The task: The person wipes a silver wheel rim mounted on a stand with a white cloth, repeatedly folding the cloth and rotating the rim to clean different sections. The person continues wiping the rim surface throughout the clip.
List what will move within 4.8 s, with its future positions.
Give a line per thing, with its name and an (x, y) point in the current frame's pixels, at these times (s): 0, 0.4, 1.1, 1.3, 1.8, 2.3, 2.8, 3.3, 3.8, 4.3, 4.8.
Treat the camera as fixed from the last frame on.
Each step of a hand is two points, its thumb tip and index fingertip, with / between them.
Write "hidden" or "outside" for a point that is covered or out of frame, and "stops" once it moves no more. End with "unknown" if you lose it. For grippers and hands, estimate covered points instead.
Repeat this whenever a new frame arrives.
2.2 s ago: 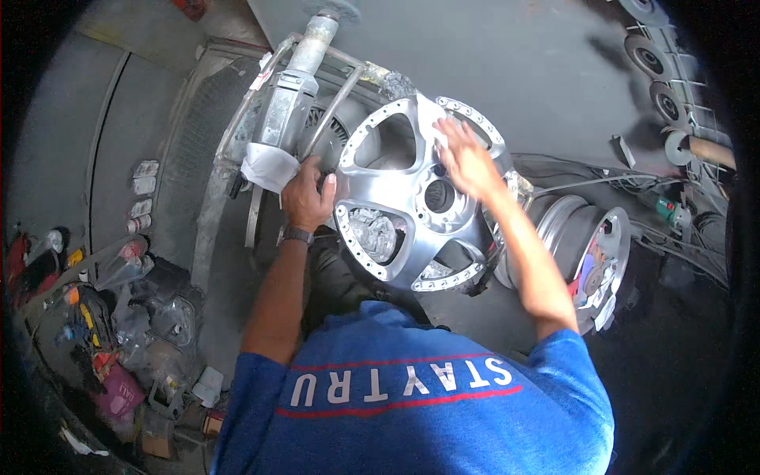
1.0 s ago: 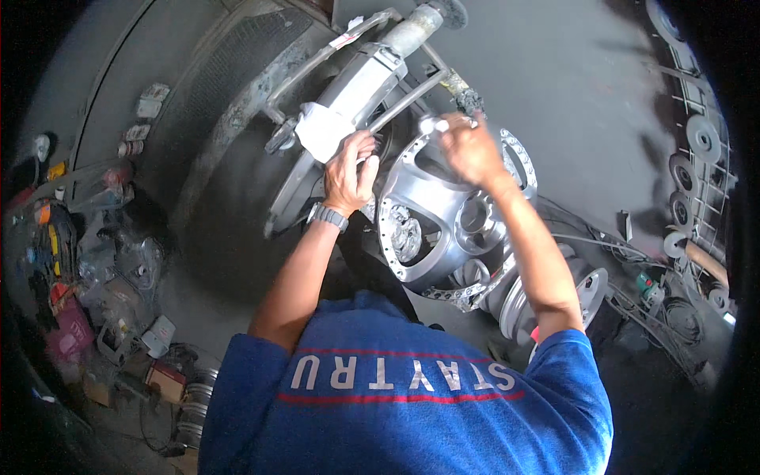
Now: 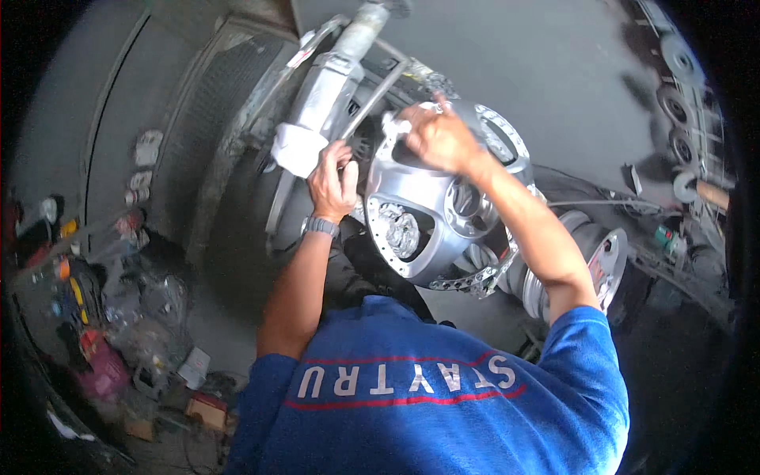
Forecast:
white cloth: (397, 126) (490, 113) (520, 190) (496, 246) (483, 257) (420, 265) (445, 239) (419, 262) (404, 245) (375, 205) (370, 167)
left hand: (349, 162)/(340, 142) (347, 161)/(341, 143) (331, 152)/(326, 138) (331, 148)/(325, 134) (341, 145)/(338, 138) (352, 146)/(347, 135) (360, 152)/(357, 137) (366, 151)/(361, 140) (372, 149)/(364, 135) (368, 151)/(362, 134) (352, 151)/(351, 135)
right hand: (408, 141)/(404, 127) (489, 125)/(488, 129) (524, 195)/(515, 199) (499, 248)/(488, 252) (482, 262)/(476, 262) (390, 275)/(419, 267) (418, 256)/(443, 241) (396, 280)/(407, 262) (399, 270)/(393, 249) (388, 234)/(375, 212) (376, 195)/(373, 174)

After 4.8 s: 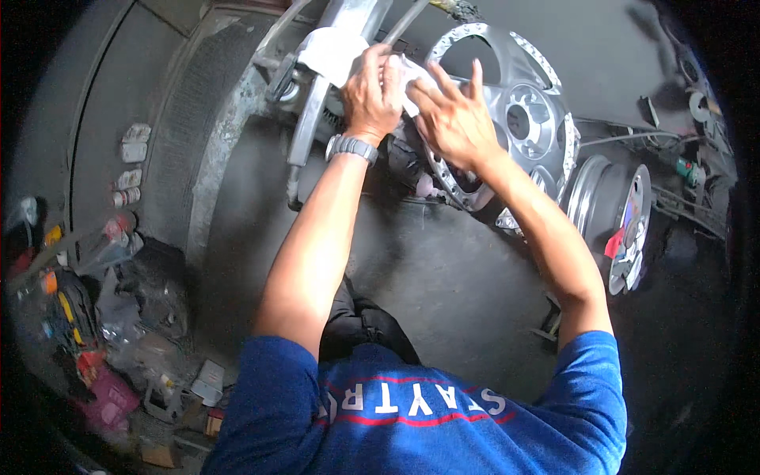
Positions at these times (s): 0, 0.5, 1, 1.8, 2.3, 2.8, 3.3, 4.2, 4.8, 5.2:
white cloth: (411, 85) (428, 38) (551, 88) (567, 243) (588, 254) (573, 238) (571, 231) (579, 252) (608, 252) (601, 233)
left hand: (395, 60)/(388, 49) (383, 68)/(379, 55) (398, 84)/(391, 64) (561, 238)/(564, 205) (574, 244)/(571, 231) (577, 241)/(575, 224) (575, 264)/(562, 226) (588, 261)/(579, 225) (602, 206)/(596, 196) (608, 199)/(619, 187)
right hand: (422, 117)/(415, 94) (430, 58)/(437, 49) (558, 84)/(555, 88) (600, 257)/(599, 230) (574, 283)/(586, 285) (585, 248)/(578, 231) (568, 246)/(568, 229) (595, 250)/(592, 244) (633, 262)/(636, 254) (571, 331)/(579, 316)

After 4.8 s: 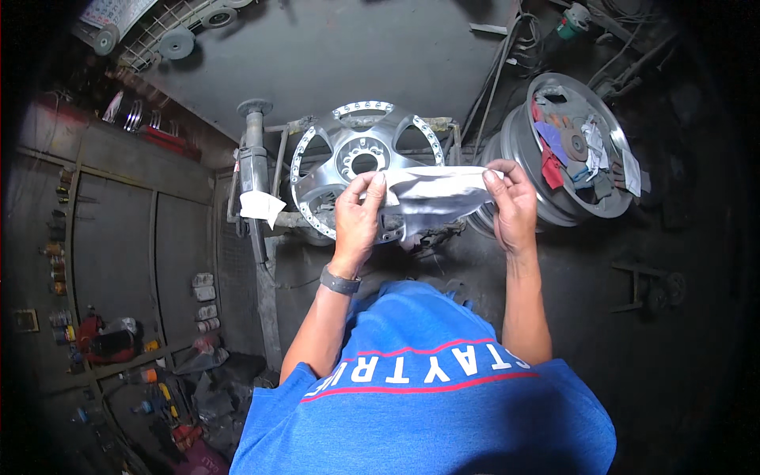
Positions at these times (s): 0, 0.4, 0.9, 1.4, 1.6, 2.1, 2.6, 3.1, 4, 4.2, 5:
white cloth: (433, 198) (384, 197) (407, 209) (424, 204) (435, 201) (416, 197) (421, 184) (405, 186) (412, 221) (404, 226) (388, 237)
left hand: (377, 179)/(383, 174) (350, 178)/(355, 162) (342, 192)/(362, 178) (377, 213)/(373, 186) (399, 210)/(398, 190) (358, 200)/(358, 183) (371, 186)/(365, 164) (362, 187)/(364, 169) (390, 204)/(404, 200) (373, 210)/(388, 203) (367, 221)/(379, 219)
right hand: (484, 179)/(486, 170) (398, 284)/(395, 268) (428, 183)/(419, 177) (460, 183)/(457, 162) (473, 180)/(478, 146) (457, 181)/(456, 162) (469, 174)/(468, 157) (452, 196)/(450, 183) (435, 201)/(407, 193) (428, 212)/(415, 204) (408, 220)/(396, 213)

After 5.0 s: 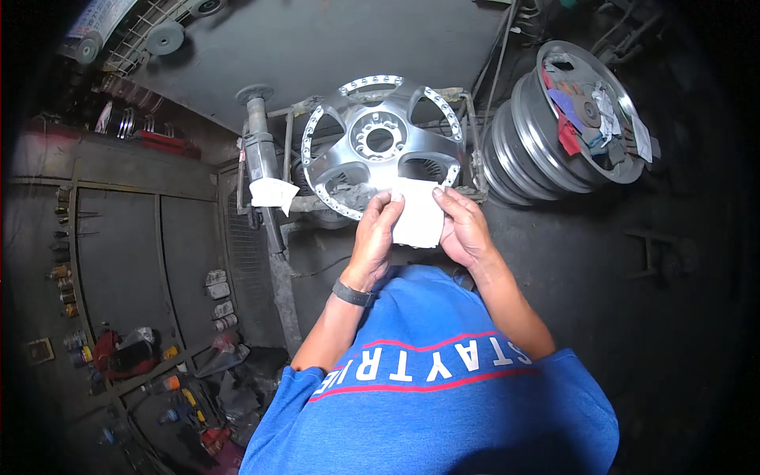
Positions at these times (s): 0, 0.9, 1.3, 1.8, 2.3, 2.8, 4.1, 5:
white cloth: (418, 213) (361, 267) (428, 118) (407, 110) (391, 111) (398, 100) (350, 113) (417, 89)
left hand: (396, 197)/(406, 194) (359, 247)/(367, 215) (305, 210)/(308, 204) (301, 207)/(300, 203) (301, 193)/(298, 189) (302, 190)/(298, 187) (303, 184)/(296, 183) (302, 183)/(296, 181)
right hand: (438, 192)/(424, 186) (367, 257)/(363, 243) (427, 117)/(431, 111) (395, 129)/(402, 110) (384, 130)/(386, 110) (400, 115)/(397, 104) (343, 139)/(345, 117) (411, 102)/(417, 89)

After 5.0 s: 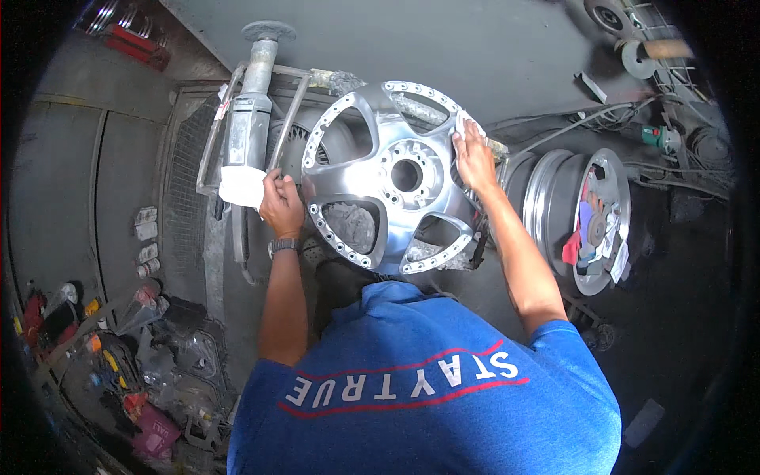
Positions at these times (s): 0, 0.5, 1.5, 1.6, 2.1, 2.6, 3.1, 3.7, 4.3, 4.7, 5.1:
white cloth: (465, 126) (442, 142) (455, 179) (453, 170) (395, 135) (452, 164) (434, 136) (461, 131) (465, 125) (472, 128) (393, 83)
right hand: (453, 139)/(463, 122) (420, 165)/(429, 140) (437, 203)/(445, 179) (438, 191)/(446, 166) (381, 165)/(390, 137) (436, 186)/(445, 162) (414, 161)/(425, 137) (448, 144)/(456, 127) (461, 133)/(467, 121) (471, 131)/(475, 127) (394, 85)/(401, 90)

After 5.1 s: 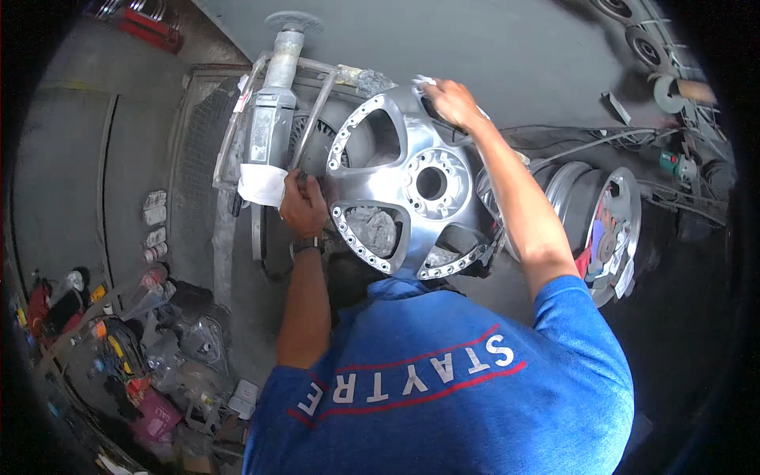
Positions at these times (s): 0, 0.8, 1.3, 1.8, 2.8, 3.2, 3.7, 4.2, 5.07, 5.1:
white cloth: (424, 84) (499, 212) (405, 284) (394, 279) (510, 211) (517, 190) (526, 162) (534, 133) (501, 198) (501, 199)
left hand: (311, 176)/(300, 169) (297, 165)/(295, 164) (420, 55)/(400, 59) (468, 86)/(443, 94) (328, 116)/(340, 133) (322, 206)/(338, 204) (365, 255)/(379, 253) (320, 196)/(320, 200) (321, 136)/(330, 156) (319, 138)/(330, 157)
right hand: (426, 88)/(431, 92) (509, 203)/(498, 213) (426, 285)/(416, 277) (414, 279)/(404, 266) (519, 190)/(505, 190) (505, 121)/(496, 128) (469, 75)/(466, 84) (553, 125)/(541, 124) (519, 195)/(506, 191) (520, 193)/(507, 189)

